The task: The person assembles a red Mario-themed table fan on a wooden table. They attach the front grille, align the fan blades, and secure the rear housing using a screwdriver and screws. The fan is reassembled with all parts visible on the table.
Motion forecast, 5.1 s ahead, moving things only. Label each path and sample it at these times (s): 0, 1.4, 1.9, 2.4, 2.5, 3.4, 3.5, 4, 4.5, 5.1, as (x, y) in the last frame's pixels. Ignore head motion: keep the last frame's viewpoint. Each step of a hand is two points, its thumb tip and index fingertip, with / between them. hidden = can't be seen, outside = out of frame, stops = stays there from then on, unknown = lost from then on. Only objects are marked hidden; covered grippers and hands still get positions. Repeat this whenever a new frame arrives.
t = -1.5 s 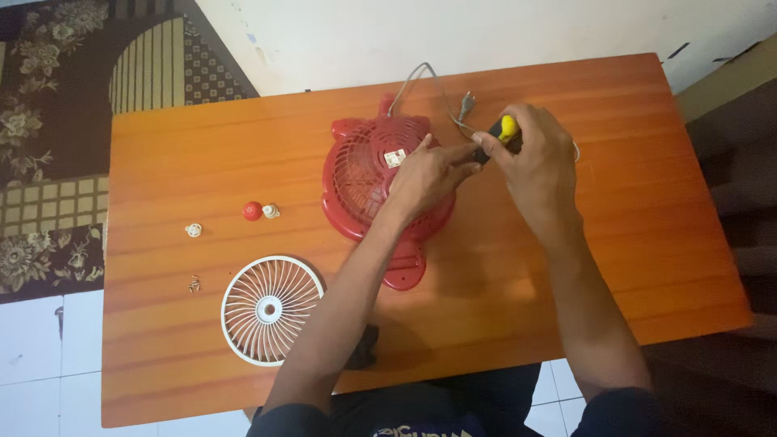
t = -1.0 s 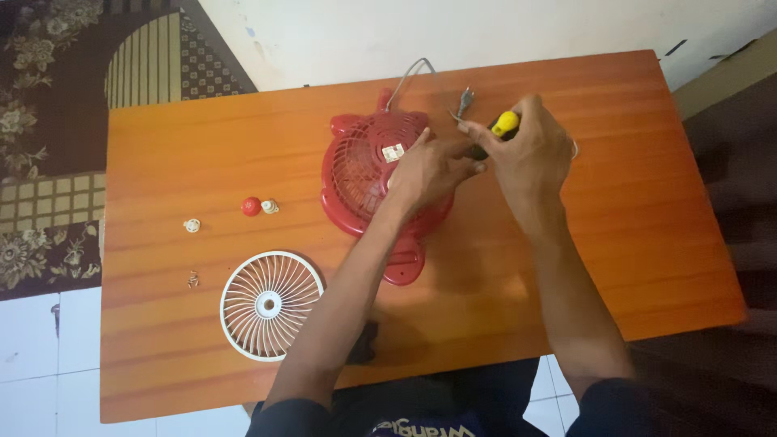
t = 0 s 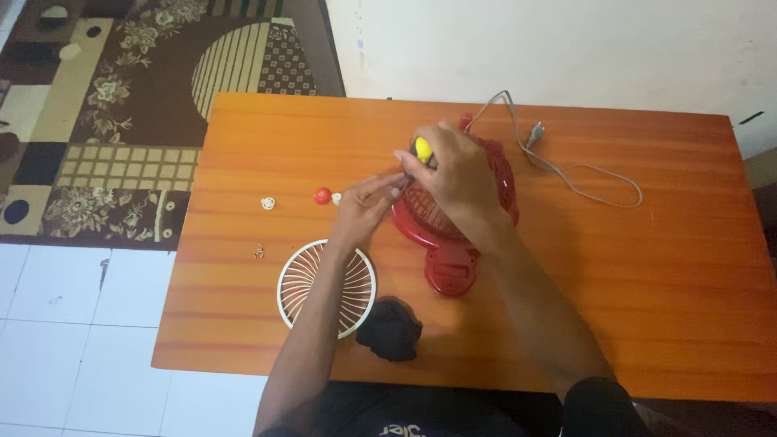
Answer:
yellow and black screwdriver: (420, 158) (404, 160) (401, 154) (402, 161) (401, 155) (401, 157) (398, 163) (401, 161) (404, 160) (401, 147)
left hand: (398, 192)/(404, 177) (407, 185)/(403, 167) (403, 178)/(394, 163) (400, 178)/(398, 164) (403, 177)/(397, 158) (406, 181)/(398, 161) (402, 178)/(395, 162) (402, 181)/(396, 160) (406, 184)/(397, 167) (390, 200)/(386, 193)
right hand: (399, 153)/(419, 139) (385, 168)/(401, 147) (383, 162)/(415, 144) (392, 172)/(399, 142) (389, 166)/(402, 144) (388, 165)/(410, 143) (392, 178)/(401, 138) (394, 175)/(395, 139) (383, 173)/(411, 154) (398, 169)/(395, 139)

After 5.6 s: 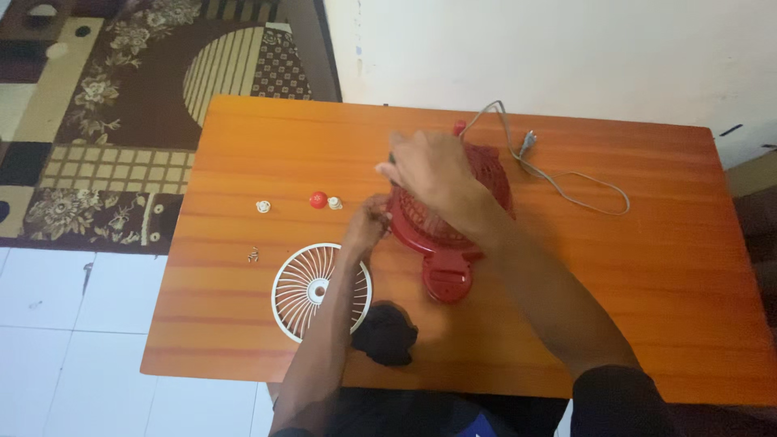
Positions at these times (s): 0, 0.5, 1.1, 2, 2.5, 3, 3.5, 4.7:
yellow and black screwdriver: (393, 159) (401, 169) (398, 163) (403, 162) (402, 169) (402, 161) (398, 163) (430, 128)
right hand: (382, 167)/(406, 155) (396, 171)/(408, 150) (395, 174)/(399, 148) (399, 169)/(415, 149) (404, 171)/(401, 149) (387, 165)/(418, 148) (394, 168)/(405, 145) (439, 113)/(466, 116)

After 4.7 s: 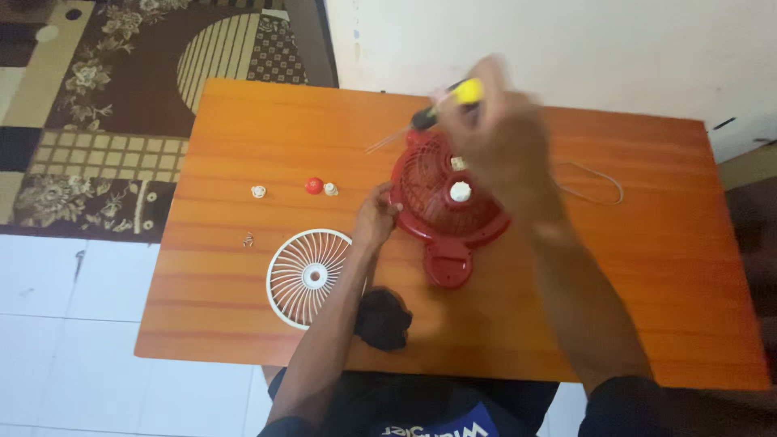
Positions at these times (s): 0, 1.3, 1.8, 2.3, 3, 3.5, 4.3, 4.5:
yellow and black screwdriver: (435, 113) (549, 214) (528, 204) (532, 183) (524, 196) (529, 194) stops
left hand: (399, 206)/(391, 186) (481, 224)/(502, 218) (493, 229)/(501, 220) (513, 215)/(516, 198) (515, 216)/(519, 194) (519, 216)/(514, 186) (517, 220)/(512, 183) (518, 217)/(517, 194)
right hand: (444, 97)/(472, 101) (551, 196)/(571, 197) (523, 189)/(547, 189) (511, 181)/(548, 172) (529, 206)/(535, 172) (513, 196)/(530, 179) (521, 211)/(536, 178) (519, 207)/(538, 178)

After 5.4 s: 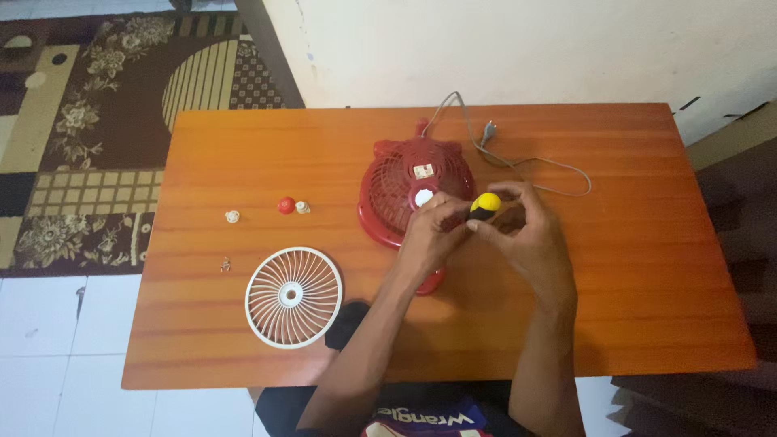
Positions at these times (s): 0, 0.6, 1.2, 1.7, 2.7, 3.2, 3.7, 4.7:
left hand: (475, 228)/(474, 204) (474, 231)/(478, 206) (475, 226)/(473, 200) (479, 226)/(473, 198) (474, 227)/(474, 201) (463, 232)/(470, 196) (463, 234)/(464, 217) (459, 238)/(463, 228)
right hand: (473, 224)/(493, 189) (481, 220)/(482, 188) (466, 212)/(488, 185) (465, 209)/(494, 188) (458, 211)/(486, 190) (470, 208)/(504, 201) (478, 220)/(467, 188) (485, 207)/(492, 179)

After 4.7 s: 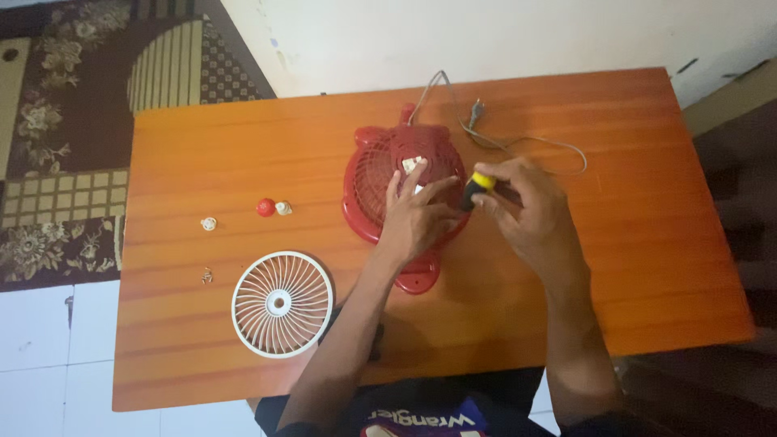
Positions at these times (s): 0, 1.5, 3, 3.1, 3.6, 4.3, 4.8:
left hand: (452, 227)/(455, 217) (465, 217)/(466, 192) (468, 223)/(472, 196) (473, 223)/(471, 198) (472, 221)/(472, 205) (468, 221)/(476, 202) (466, 221)/(469, 207)
right hand: (478, 197)/(483, 167) (470, 217)/(463, 173) (478, 226)/(471, 178) (475, 211)/(471, 179) (474, 208)/(483, 179) (468, 203)/(494, 179) (466, 197)/(502, 184)

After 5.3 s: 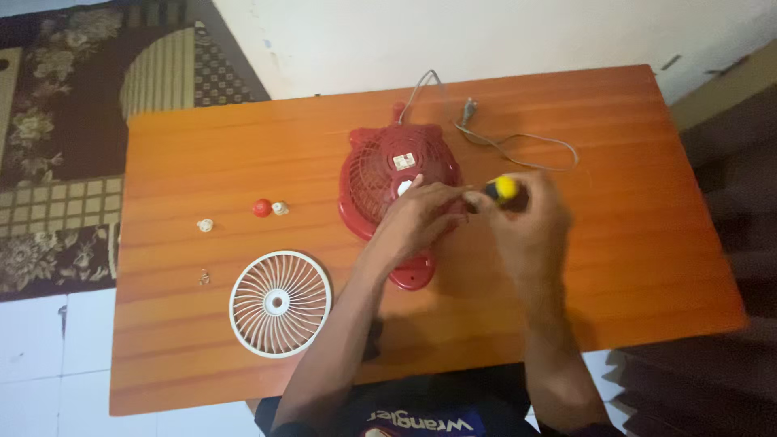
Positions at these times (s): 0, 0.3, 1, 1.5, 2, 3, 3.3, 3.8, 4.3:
yellow and black screwdriver: (492, 192) (416, 204) (383, 197) (381, 197) (380, 206) (364, 197) (367, 191) (381, 195) (379, 203)
left hand: (458, 217)/(466, 192) (390, 207)/(397, 188) (380, 220)/(384, 207) (379, 220)/(382, 208) (373, 221)/(376, 198) (371, 218)/(363, 192) (374, 218)/(369, 191) (382, 220)/(373, 194) (381, 220)/(376, 188)
right hand: (470, 192)/(505, 179) (413, 207)/(431, 171) (371, 205)/(378, 173) (368, 206)/(377, 173) (345, 224)/(364, 182) (335, 208)/(359, 178) (356, 203)/(356, 170) (359, 209)/(383, 181) (366, 229)/(358, 174)

